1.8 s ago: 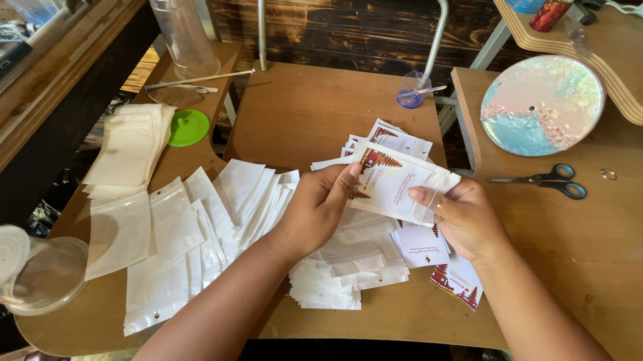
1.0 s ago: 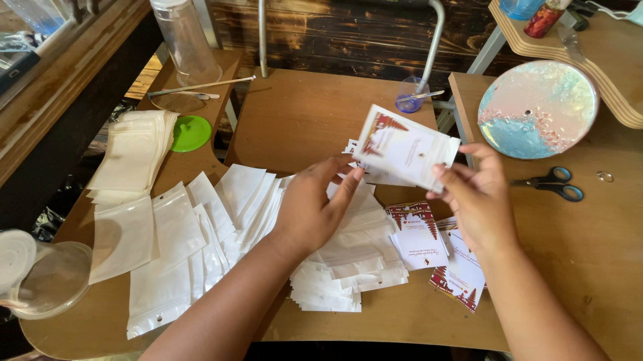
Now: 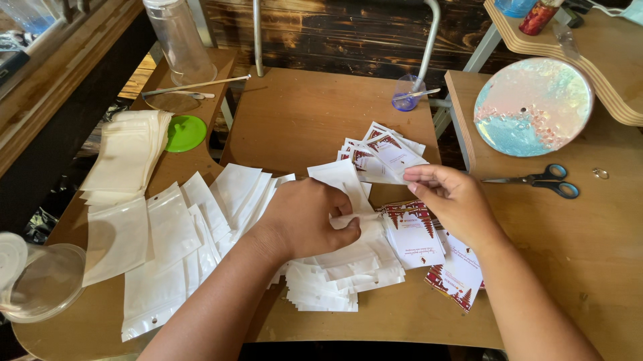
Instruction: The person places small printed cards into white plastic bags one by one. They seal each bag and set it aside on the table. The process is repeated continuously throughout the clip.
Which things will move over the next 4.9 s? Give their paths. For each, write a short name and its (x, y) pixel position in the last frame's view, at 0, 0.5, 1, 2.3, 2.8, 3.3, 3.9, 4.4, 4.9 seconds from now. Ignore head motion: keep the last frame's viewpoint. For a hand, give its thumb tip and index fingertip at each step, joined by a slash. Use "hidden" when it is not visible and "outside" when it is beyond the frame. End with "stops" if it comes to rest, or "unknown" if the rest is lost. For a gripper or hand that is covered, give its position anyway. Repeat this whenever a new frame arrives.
white plastic zip bag: (340, 188) (349, 163) (382, 162) (371, 190) (364, 195) (365, 201) (346, 186) (354, 206) (356, 221)
red and white printed card: (413, 235) (413, 235) (413, 235) (413, 235) (413, 235) (413, 235) (414, 235) (427, 231) (397, 196)
left hand: (353, 226)/(348, 217) (339, 172)/(341, 167) (380, 229)/(387, 191) (389, 225)/(378, 178) (373, 229)/(382, 169) (381, 234)/(388, 183) (386, 216)/(362, 158) (383, 249)/(382, 180) (384, 267)/(390, 195)
right hand: (411, 187)/(406, 170) (408, 189)/(401, 178) (407, 199)/(401, 194) (405, 207)/(412, 200) (393, 205)/(386, 194) (385, 225)/(380, 194) (416, 237)/(428, 219) (429, 224)/(431, 207) (413, 183)/(399, 169)

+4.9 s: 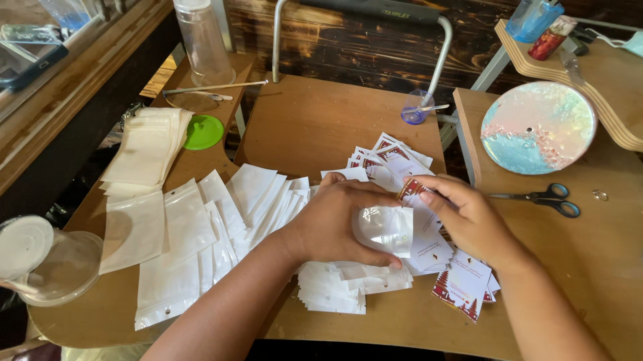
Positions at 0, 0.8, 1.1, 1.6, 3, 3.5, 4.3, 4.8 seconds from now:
white plastic zip bag: (372, 227) (360, 191) (362, 201) (368, 203) (367, 208) (369, 206) (367, 207) (379, 211)
red and white printed card: (419, 204) (434, 181) (418, 200) (414, 207) (406, 211) (403, 211) (393, 209) (398, 219)
left hand: (399, 272)/(405, 204) (392, 225)/(375, 169) (391, 229)/(382, 174) (386, 229)/(387, 176) (384, 231)/(386, 185) (385, 232)/(386, 188) (390, 237)/(387, 181) (391, 247)/(403, 192)
right hand: (425, 194)/(411, 180) (429, 209)/(444, 168) (415, 220)/(424, 181) (414, 228)/(415, 190) (409, 229)/(406, 199) (409, 231)/(406, 193) (428, 208)/(428, 184) (417, 220)/(421, 207)

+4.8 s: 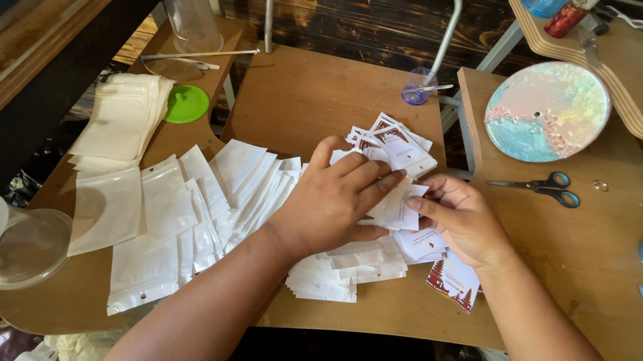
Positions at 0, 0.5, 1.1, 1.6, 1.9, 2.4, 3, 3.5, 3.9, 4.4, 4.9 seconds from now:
white plastic zip bag: (374, 194) (388, 191) (399, 178) (393, 177) (398, 179) (407, 188) (417, 190) (405, 169) (422, 145) (421, 148) (420, 153)
red and white printed card: (395, 204) (405, 197) (414, 183) (402, 181) (403, 182) (405, 189) (410, 189) (395, 167) (417, 142) (418, 146) (419, 151)
left hand: (385, 232)/(401, 174) (405, 255)/(412, 173) (379, 183)/(368, 172) (383, 177)/(373, 171) (383, 180)/(372, 171) (387, 192)/(383, 185) (391, 194)/(396, 201) (381, 166)/(386, 175) (362, 149)/(362, 150) (354, 178)/(356, 168) (361, 207)/(360, 204)
right hand: (414, 204)/(418, 190) (410, 203)/(410, 177) (426, 183)/(423, 172) (427, 189)/(424, 179) (421, 191)/(412, 179) (418, 192)/(413, 181) (414, 197)/(420, 181) (445, 175)/(426, 162) (449, 165)/(473, 153) (427, 181)/(422, 164) (424, 183)/(421, 171)

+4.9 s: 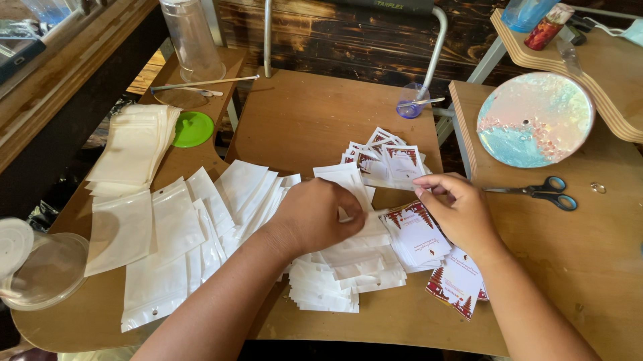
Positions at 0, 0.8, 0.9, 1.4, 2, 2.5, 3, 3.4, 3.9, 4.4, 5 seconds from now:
white plastic zip bag: (343, 191) (386, 178) (386, 171) (393, 196) (392, 195) (392, 213) (381, 211) (365, 191) (366, 192) (380, 223) (378, 209)
red and white printed card: (418, 234) (418, 234) (418, 234) (418, 234) (418, 234) (418, 234) (418, 234) (418, 234) (433, 227) (432, 199) (427, 180)
left hand: (358, 219)/(358, 217) (390, 226)/(393, 205) (389, 222)/(395, 206) (398, 235)/(387, 221) (388, 228)/(381, 230) (397, 242)/(405, 187) (389, 238)/(400, 181) (380, 215)/(378, 161) (384, 220)/(374, 161) (389, 264)/(400, 193) (396, 248)/(399, 180)
right hand: (419, 194)/(416, 183) (390, 228)/(390, 207) (410, 221)/(405, 213) (395, 230)/(403, 228) (393, 227)/(411, 225) (405, 226)/(422, 206) (397, 221)/(396, 200) (433, 197)/(439, 187) (431, 228)/(437, 212) (428, 199)/(424, 182) (407, 212)/(413, 179)

